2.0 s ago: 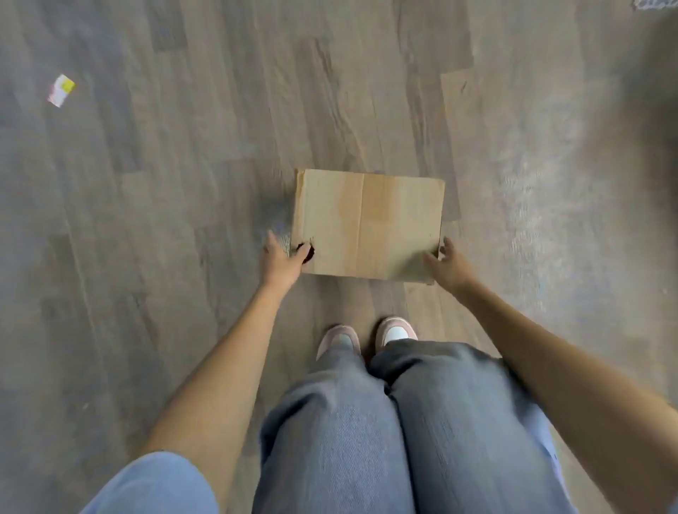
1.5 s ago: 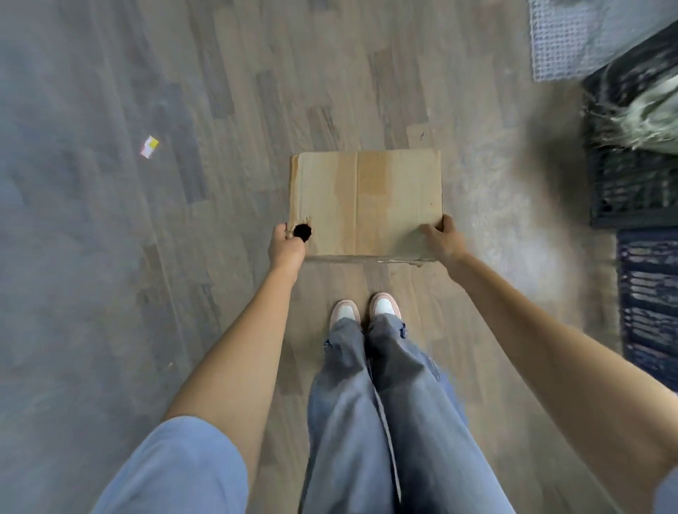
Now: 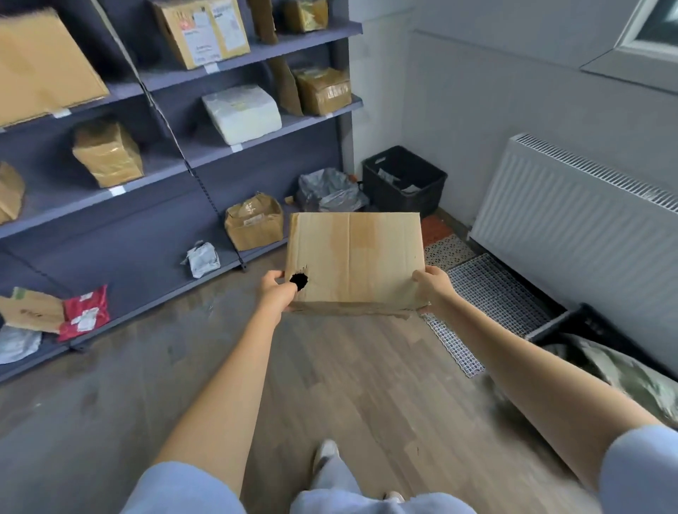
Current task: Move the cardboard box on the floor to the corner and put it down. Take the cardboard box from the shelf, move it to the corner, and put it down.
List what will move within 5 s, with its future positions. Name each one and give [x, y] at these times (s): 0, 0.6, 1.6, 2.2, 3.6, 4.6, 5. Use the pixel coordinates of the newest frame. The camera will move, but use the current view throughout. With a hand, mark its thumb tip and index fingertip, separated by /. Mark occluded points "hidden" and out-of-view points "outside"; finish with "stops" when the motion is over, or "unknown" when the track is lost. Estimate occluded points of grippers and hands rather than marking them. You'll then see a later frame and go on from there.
small cardboard box with a hole: [355, 261] [434, 224] [496, 295] [506, 326] [526, 329] stops
left hand: [304, 278]/[286, 274] [380, 187]/[379, 179] [486, 233]/[479, 233] [487, 301]/[480, 298] [516, 237]/[519, 242] [373, 65]/[376, 72] [241, 51]/[245, 57]
right hand: [416, 278]/[410, 274] [458, 212]/[464, 214] [533, 264]/[539, 273] [501, 305]/[506, 314] [546, 240]/[536, 246] [427, 46]/[418, 56] [285, 13]/[282, 25]

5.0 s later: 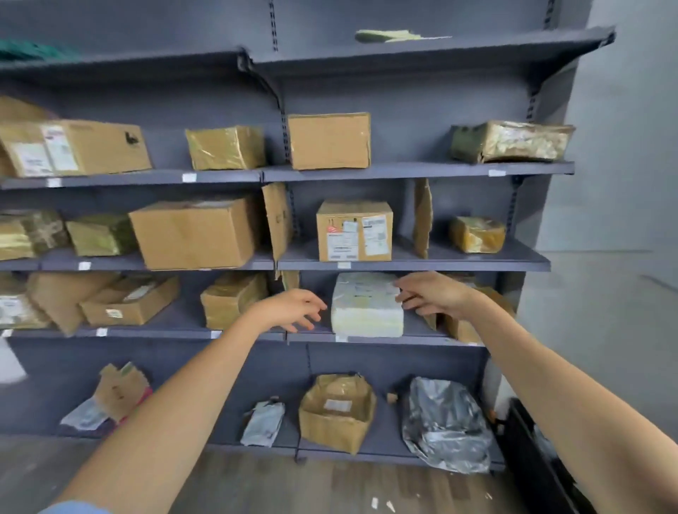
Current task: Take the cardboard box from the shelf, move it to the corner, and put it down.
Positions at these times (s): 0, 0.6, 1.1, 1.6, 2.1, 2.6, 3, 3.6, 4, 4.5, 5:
cardboard box with yellow tape and label: [329, 141] [329, 141] [329, 142] [325, 139] [361, 201] [604, 429] outside outside outside outside outside
left hand: [318, 305]/[326, 309] [267, 209]/[274, 207] [298, 137]/[290, 137] [287, 132]/[290, 151] [334, 250]/[330, 239] [520, 455]/[521, 431] outside outside outside outside [518, 421]/[521, 410]
right hand: [396, 280]/[393, 284] [338, 187]/[339, 181] [353, 127]/[362, 127] [358, 136]/[372, 146] [396, 245]/[400, 238] outside outside outside outside outside [597, 450]/[585, 454]

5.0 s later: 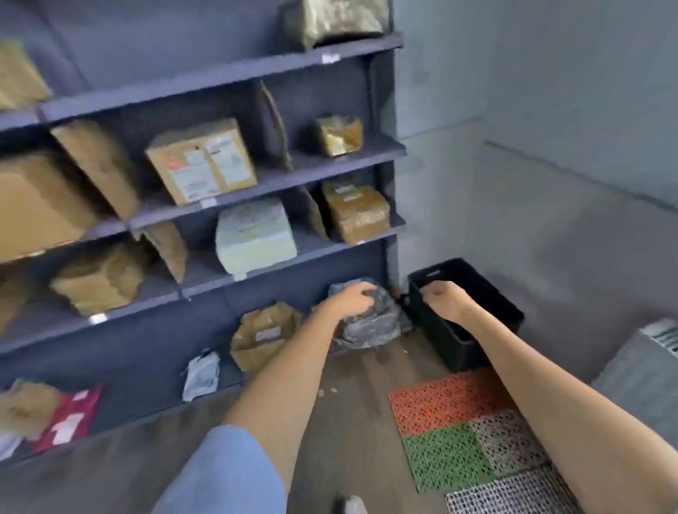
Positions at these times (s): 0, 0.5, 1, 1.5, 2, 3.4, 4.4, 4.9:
large square cardboard box with white label: [40, 207] [40, 207] [40, 207] [64, 215] [94, 217] [231, 415] [502, 485] [537, 505]
left hand: [368, 298]/[374, 288] outside outside outside outside [37, 436]/[67, 414] [431, 425]/[434, 414] [484, 455]/[491, 439]
right hand: [425, 297]/[420, 303] [108, 283]/[118, 289] outside outside outside/[20, 175] [106, 467]/[130, 450] outside outside

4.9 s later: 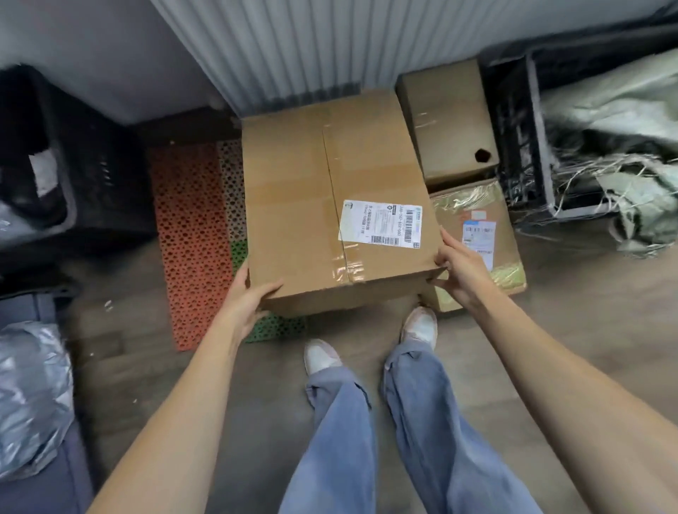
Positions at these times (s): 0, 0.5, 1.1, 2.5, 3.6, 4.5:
large square cardboard box with white label: [339, 201] [348, 186] [347, 173] hidden hidden hidden
left hand: [283, 282]/[262, 252] [301, 281]/[285, 250] [305, 259]/[283, 225] unknown
right hand: [433, 263]/[430, 231] [432, 246]/[425, 227] [399, 217]/[404, 202] unknown

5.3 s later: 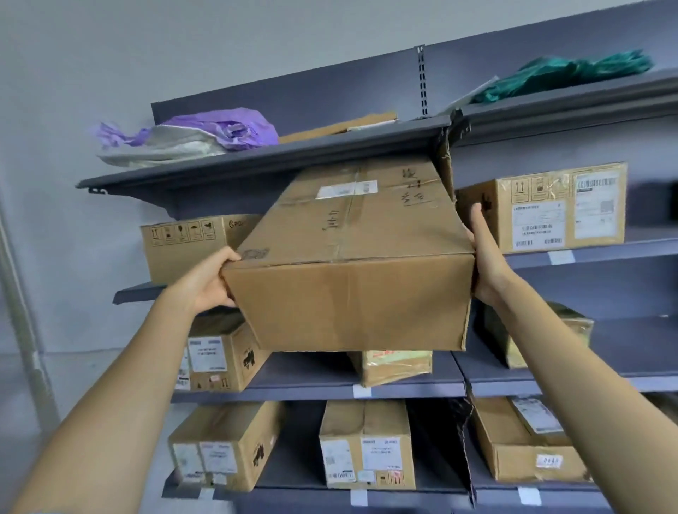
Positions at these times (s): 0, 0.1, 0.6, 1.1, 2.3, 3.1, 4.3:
long cardboard box with handwriting: [355, 254] [361, 268] [405, 379] outside hidden hidden hidden
left hand: [243, 259]/[253, 263] [244, 279]/[254, 290] outside/[286, 503] outside unknown
right hand: [472, 203]/[424, 221] [483, 231]/[431, 250] outside/[568, 421] unknown

